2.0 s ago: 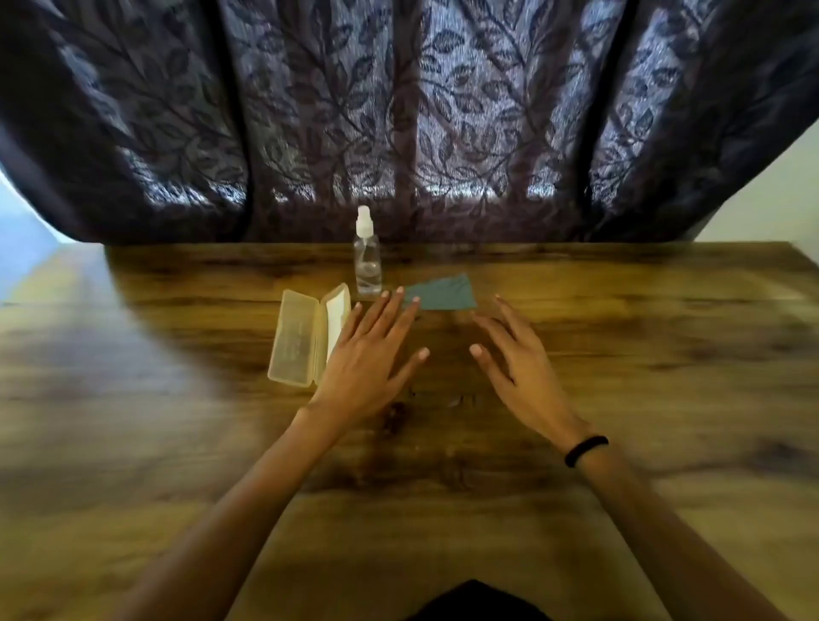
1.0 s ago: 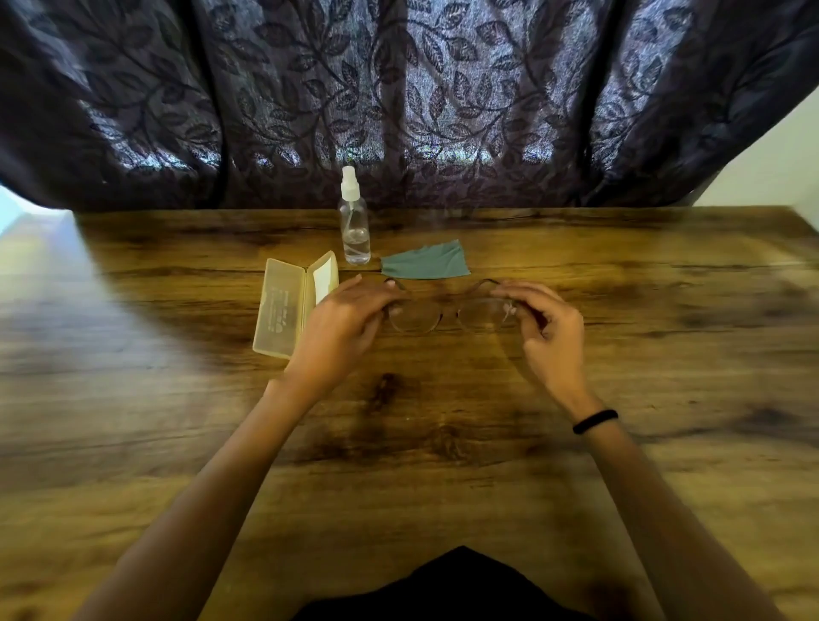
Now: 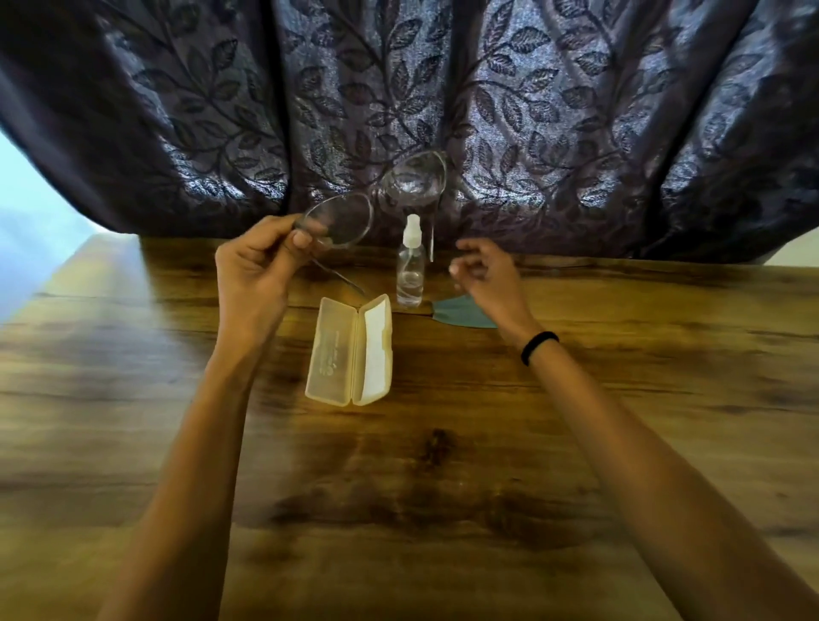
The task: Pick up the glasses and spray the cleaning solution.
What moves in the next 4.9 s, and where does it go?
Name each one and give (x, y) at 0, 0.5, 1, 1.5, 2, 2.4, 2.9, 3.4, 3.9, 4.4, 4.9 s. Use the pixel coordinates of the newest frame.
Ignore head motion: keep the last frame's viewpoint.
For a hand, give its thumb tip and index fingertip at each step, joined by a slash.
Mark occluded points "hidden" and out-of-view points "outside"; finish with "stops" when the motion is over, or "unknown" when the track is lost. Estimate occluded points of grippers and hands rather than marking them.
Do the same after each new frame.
thin-framed eyeglasses: (376, 197) (349, 188) (459, 215) (524, 252) (525, 266) (527, 262) (524, 265) (524, 260) (484, 213) (486, 258) (483, 270)
clear spray bottle with white nozzle: (411, 265) (425, 261) (566, 288) (590, 329) (561, 327) (624, 328) (613, 339) (614, 357) stops
left hand: (311, 227)/(327, 219) (287, 225)/(301, 214) (394, 236)/(405, 213) (451, 260)/(466, 237) (458, 268)/(474, 251) (451, 269)/(467, 248) (449, 272)/(463, 250) (448, 268)/(462, 245) (419, 250)/(437, 238) (449, 241)/(460, 213) (451, 281)/(453, 263)
right hand: (450, 266)/(455, 245) (409, 263)/(422, 242) (558, 274)/(573, 242) (539, 302)/(577, 229) (518, 304)/(538, 242) (573, 299)/(610, 238) (575, 312)/(615, 294) (622, 262)/(607, 256) (555, 263)/(549, 259) (555, 258)/(553, 253) (553, 261)/(549, 259)

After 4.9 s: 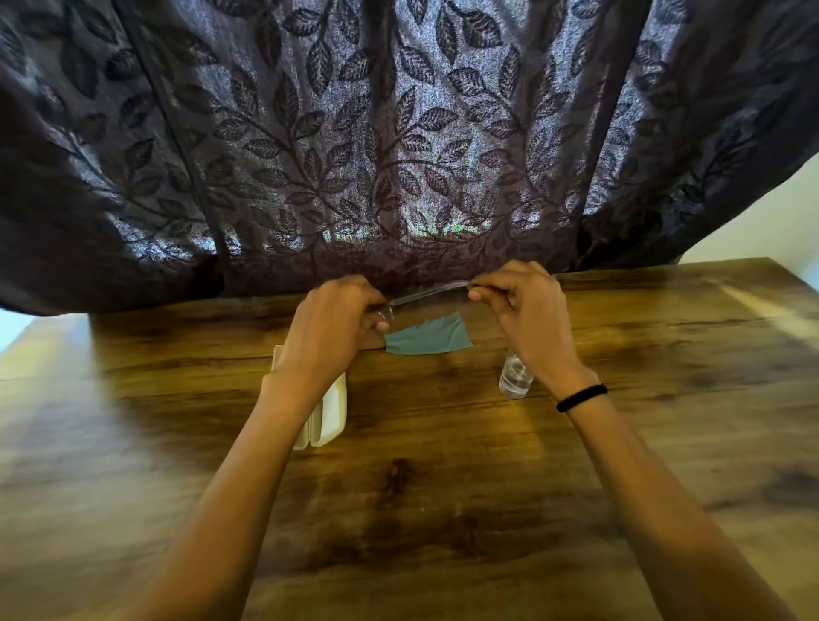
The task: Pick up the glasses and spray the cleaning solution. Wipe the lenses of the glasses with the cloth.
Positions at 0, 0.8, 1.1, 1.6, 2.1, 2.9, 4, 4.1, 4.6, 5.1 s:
thin-framed eyeglasses: (409, 301) (408, 302) (420, 306) (415, 304) (422, 306) (408, 306) (381, 304) (381, 303) (388, 298) (393, 295)
clear spray bottle with white nozzle: (518, 370) (521, 354) (482, 346) (442, 329) (511, 331) (522, 353) (516, 345) stops
teal cleaning cloth: (430, 337) (430, 337) (430, 337) (430, 337) (430, 337) (430, 337) (411, 340) (411, 339) (450, 340) (391, 314)
left hand: (386, 315)/(387, 298) (360, 315)/(356, 296) (378, 321)/(370, 304) (383, 326)/(371, 301) (383, 321)/(377, 300) (368, 321)/(361, 298) (347, 322)/(340, 303) (345, 321)/(338, 302) (347, 318)/(342, 297) (364, 322)/(354, 294)
right hand: (474, 285)/(471, 283) (509, 335)/(542, 286) (463, 322)/(464, 290) (426, 316)/(422, 290) (493, 295)/(496, 272) (517, 320)/(548, 285) (431, 328)/(427, 324) (433, 326)/(429, 323) (448, 311)/(447, 311) (394, 307)/(391, 289)

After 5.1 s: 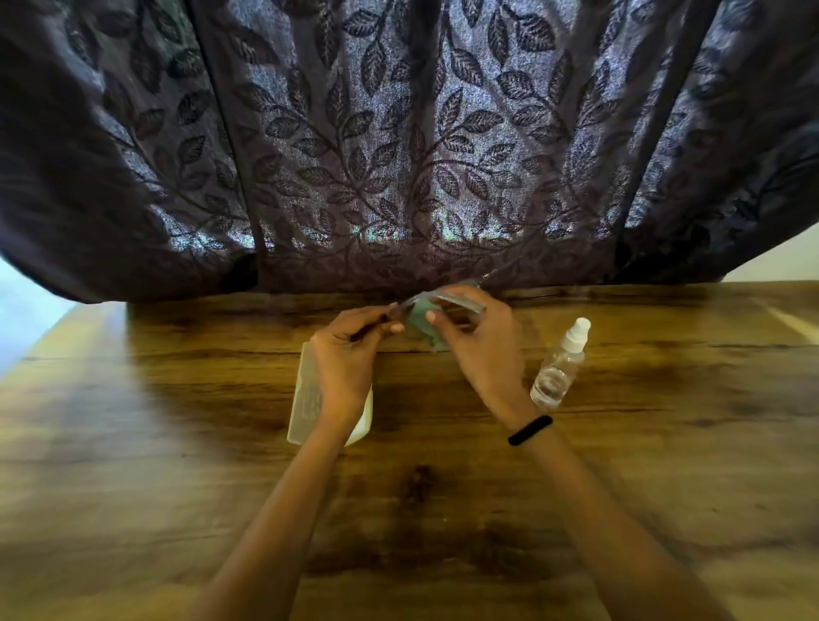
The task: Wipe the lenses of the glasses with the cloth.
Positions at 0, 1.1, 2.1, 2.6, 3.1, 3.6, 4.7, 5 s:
teal cleaning cloth: (427, 320) (435, 312) (441, 322) (437, 323) (432, 326) (435, 335) (488, 311) (466, 315)
left hand: (396, 325)/(388, 298) (392, 318)/(380, 287) (392, 316)/(384, 289) (385, 316)/(373, 289) (392, 318)/(384, 289) (384, 311)/(380, 292) (385, 317)/(382, 300) (389, 316)/(384, 299)
right hand: (428, 313)/(426, 294) (441, 318)/(429, 304) (427, 312)/(418, 303) (422, 313)/(415, 302) (406, 310)/(398, 299) (414, 321)/(411, 310) (475, 296)/(474, 286) (449, 307)/(443, 295)

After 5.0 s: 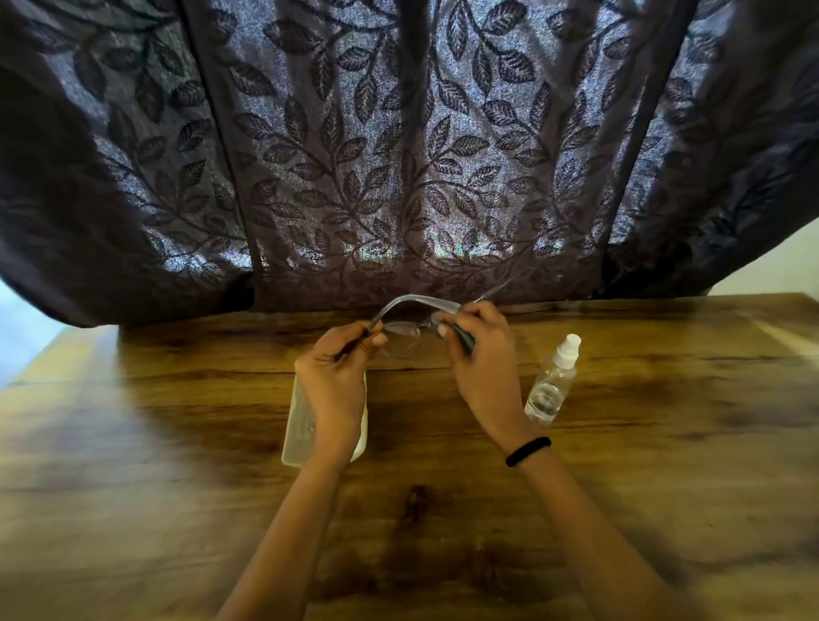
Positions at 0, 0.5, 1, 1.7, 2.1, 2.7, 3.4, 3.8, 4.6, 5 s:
thin-framed eyeglasses: (421, 324) (426, 322) (418, 324) (424, 322) (429, 323) (427, 307) (420, 319) (432, 325) (439, 331) (435, 279)
teal cleaning cloth: (458, 334) (473, 326) (469, 338) (453, 330) (477, 321) (469, 344) (477, 411) stops
left hand: (383, 335)/(377, 318) (385, 332)/(381, 315) (371, 331)/(357, 307) (382, 331)/(372, 309) (385, 330)/(372, 304) (377, 321)/(364, 294) (367, 331)/(366, 315) (374, 341)/(376, 326) (435, 323)/(444, 285) (407, 302)/(403, 292)
right hand: (442, 325)/(436, 313) (458, 314)/(448, 305) (474, 334)/(449, 326) (458, 318)/(436, 316) (460, 309)/(460, 304) (462, 328)/(456, 320) (474, 344)/(473, 340) (484, 295)/(483, 286) (450, 314)/(445, 306) (489, 306)/(483, 303)

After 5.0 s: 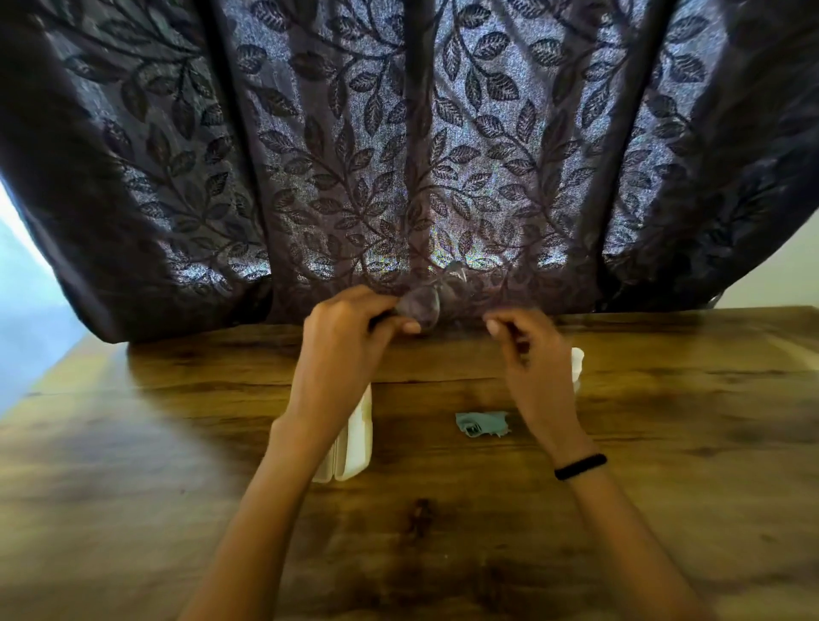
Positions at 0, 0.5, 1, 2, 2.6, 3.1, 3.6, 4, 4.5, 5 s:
thin-framed eyeglasses: (438, 294) (425, 303) (442, 290) (440, 289) (436, 295) (431, 313) (438, 312) (433, 322) (434, 338) (441, 339)
teal cleaning cloth: (482, 424) (477, 407) (435, 324) (403, 331) (404, 333) (442, 327) (410, 345) (473, 323) (484, 321) (489, 319)
left hand: (411, 317)/(407, 307) (374, 341)/(382, 305) (404, 337)/(404, 302) (398, 331)/(393, 293) (387, 337)/(393, 299) (394, 344)/(394, 309) (394, 347)/(401, 314) (394, 358)/(399, 327) (388, 365)/(395, 339) (390, 368)/(395, 338)
right hand: (492, 320)/(485, 317) (471, 401)/(461, 388) (425, 314)/(417, 293) (427, 332)/(403, 309) (440, 339)/(405, 314) (460, 332)/(441, 311) (423, 341)/(401, 322) (464, 314)/(457, 296) (469, 312)/(460, 299) (479, 311)/(470, 297)

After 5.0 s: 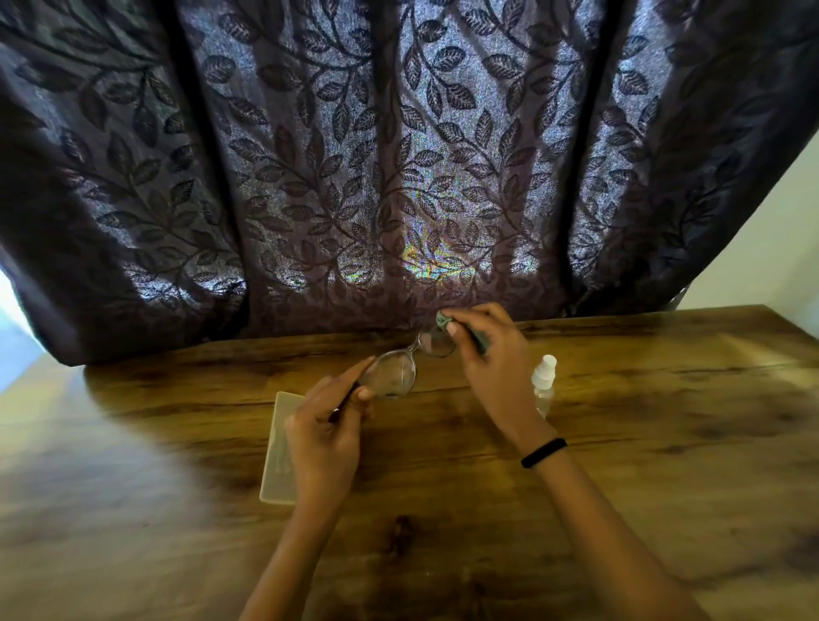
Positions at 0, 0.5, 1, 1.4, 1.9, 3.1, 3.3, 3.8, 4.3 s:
thin-framed eyeglasses: (415, 352) (415, 353) (408, 356) (408, 345) (413, 344) (399, 344) (398, 365) (402, 348) (409, 350)
teal cleaning cloth: (462, 330) (463, 331) (432, 361) (416, 391) (431, 366) (389, 376) (394, 352) (449, 325) (437, 330)
left hand: (364, 384)/(367, 353) (360, 382)/(366, 353) (358, 375)/(364, 347) (355, 374)/(363, 342) (377, 373)/(377, 348) (404, 384)/(374, 352) (413, 391)/(383, 353) (413, 400)/(379, 360) (412, 392)/(386, 356)
right hand: (452, 322)/(443, 309) (451, 322)/(446, 308) (421, 354)/(413, 337) (388, 379)/(376, 360) (423, 355)/(419, 334) (413, 367)/(379, 363) (403, 346)/(386, 339) (446, 320)/(431, 309) (430, 324)/(421, 314)

